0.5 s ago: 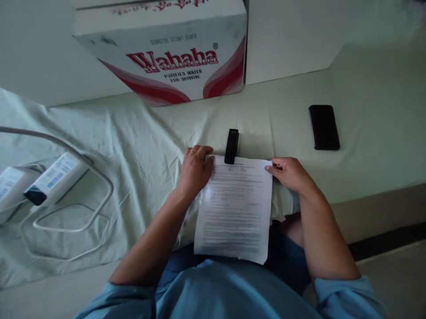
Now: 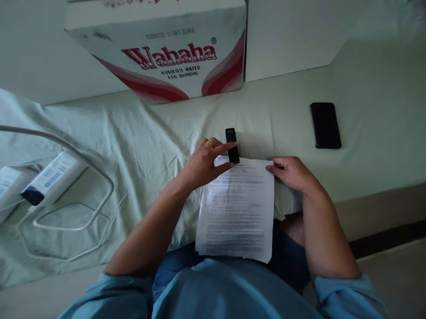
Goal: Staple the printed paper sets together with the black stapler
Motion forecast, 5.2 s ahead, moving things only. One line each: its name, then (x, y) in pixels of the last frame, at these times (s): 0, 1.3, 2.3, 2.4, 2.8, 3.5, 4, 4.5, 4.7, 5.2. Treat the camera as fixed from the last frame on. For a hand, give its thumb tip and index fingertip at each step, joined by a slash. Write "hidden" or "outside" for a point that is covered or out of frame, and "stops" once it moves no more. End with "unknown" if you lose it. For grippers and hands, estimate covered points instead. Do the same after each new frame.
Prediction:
stack of printed white papers: (236, 208) (241, 206) (241, 206) (239, 205) (244, 214) (239, 183) (242, 168) (237, 176) (244, 169) (248, 182)
black stapler: (232, 145) (234, 145) (235, 144) (235, 142) (234, 129) stops
left hand: (231, 163)/(235, 144) (215, 159)/(219, 162) (230, 161)/(240, 153) (230, 160)/(240, 153) (220, 156)/(226, 141) (212, 154)/(211, 161) (204, 152)/(208, 162) (195, 148)/(211, 157) (193, 145)/(210, 152) (198, 147)/(211, 151)
right hand: (266, 166)/(278, 174) (264, 161)/(271, 170) (265, 162)/(267, 168) (265, 162)/(267, 168) (262, 169)/(262, 174) (268, 148)/(271, 150) (266, 147)/(269, 145) (266, 146)/(267, 144) (277, 139)/(279, 138) (272, 146)/(275, 145)

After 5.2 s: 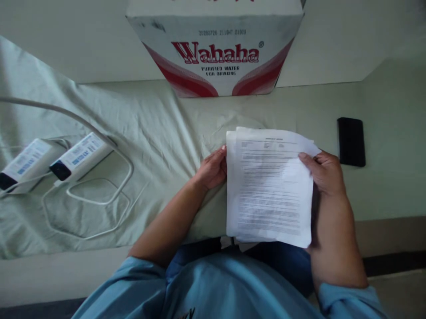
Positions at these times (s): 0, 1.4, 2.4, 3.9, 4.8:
stack of printed white papers: (270, 187) (273, 195) (267, 189) (263, 190) (264, 196)
left hand: (228, 145)/(235, 151) (226, 149)/(233, 152) (226, 146)/(227, 151) (225, 145)/(225, 150) (234, 152)/(231, 165)

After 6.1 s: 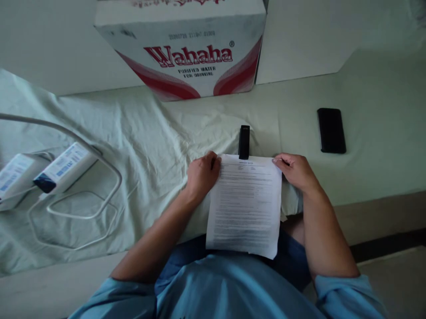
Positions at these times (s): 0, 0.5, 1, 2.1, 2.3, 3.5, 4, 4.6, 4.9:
stack of printed white papers: (245, 205) (246, 206) (245, 208) (247, 168) (253, 162) (246, 166) (247, 165) (246, 166) (247, 174)
left hand: (217, 159)/(217, 161) (225, 163)/(245, 154) (226, 155)/(239, 150) (209, 145)/(220, 153) (208, 144)/(219, 149) (211, 149)/(224, 151) (206, 150)/(223, 151) (212, 151)/(226, 150) (216, 156)/(229, 156)
right hand: (273, 160)/(272, 166) (273, 159)/(272, 165) (270, 161)/(270, 168) (276, 143)/(278, 145) (288, 139)/(290, 146) (278, 141)/(279, 148) (284, 139)/(289, 140) (283, 139)/(286, 141) (293, 135)/(289, 134)

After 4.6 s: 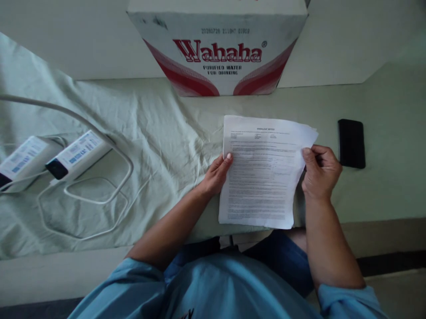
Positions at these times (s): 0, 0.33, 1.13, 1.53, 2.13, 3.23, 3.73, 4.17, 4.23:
stack of printed white papers: (262, 172) (263, 180) (256, 209) (252, 214) (248, 211) (247, 212) (255, 218) (258, 193) (259, 190)
black stapler: (261, 147) (261, 147) (261, 147) (261, 147) (261, 147) (261, 150) (267, 137) stops
left hand: (231, 154)/(242, 153) (234, 159)/(244, 160) (239, 156)/(242, 161) (241, 163)/(246, 167) (237, 158)/(238, 162) (250, 167)/(262, 161) (213, 156)/(220, 146) unknown
right hand: (304, 149)/(306, 150) (316, 146)/(309, 144) (284, 170)/(290, 184) (281, 172)/(279, 176) (278, 168)/(275, 173) (278, 167)/(275, 172) (278, 174)/(276, 177) (300, 154)/(299, 153) (303, 155)/(302, 150)

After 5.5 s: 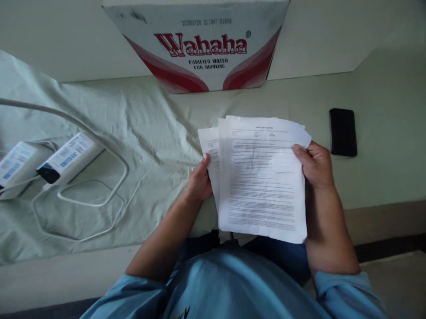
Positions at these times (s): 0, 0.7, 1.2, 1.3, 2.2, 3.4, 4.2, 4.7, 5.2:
stack of printed white papers: (260, 178) (255, 177) (251, 176) (252, 177) (252, 178) (256, 172) (255, 184) (264, 204) (257, 209)
left hand: (208, 152)/(224, 154) (216, 158)/(226, 159) (209, 154)/(225, 157) (209, 154)/(224, 158) (215, 157)/(224, 158) (197, 179)/(195, 156) (222, 180)/(217, 183) (244, 184)/(240, 185) (229, 162)/(232, 162)
right hand: (292, 146)/(289, 146) (284, 147)/(281, 151) (281, 149)/(277, 150) (281, 149)/(277, 149) (283, 145)/(285, 152) (310, 177)/(308, 170) (302, 164)/(301, 152) (275, 164)/(273, 170) (273, 166)/(280, 176)

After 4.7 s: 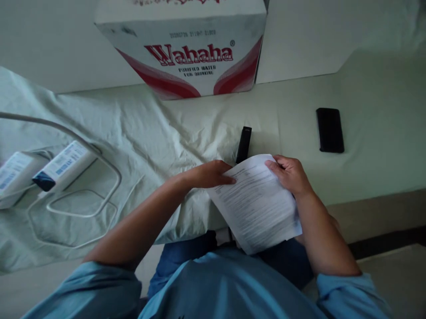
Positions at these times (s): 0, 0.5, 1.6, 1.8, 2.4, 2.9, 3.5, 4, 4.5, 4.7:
stack of printed white papers: (256, 202) (250, 207) (253, 199) (253, 199) (253, 198) (251, 199) (252, 199) (252, 201) (255, 191) (252, 185)
left hand: (236, 184)/(233, 185) (221, 163)/(225, 164) (222, 159)/(219, 160) (222, 159)/(219, 160) (221, 159)/(220, 160) (230, 158)/(234, 145) (242, 156)/(247, 151) (234, 158)/(247, 152) (202, 164)/(218, 165) (223, 171)/(226, 178)
right hand: (265, 163)/(264, 169) (264, 165)/(272, 175) (273, 158)/(274, 166) (274, 157)/(275, 166) (275, 156)/(277, 165) (275, 156)/(277, 166) (276, 155)/(276, 166) (273, 156)/(276, 166) (279, 151)/(278, 158) (283, 141)/(283, 149)

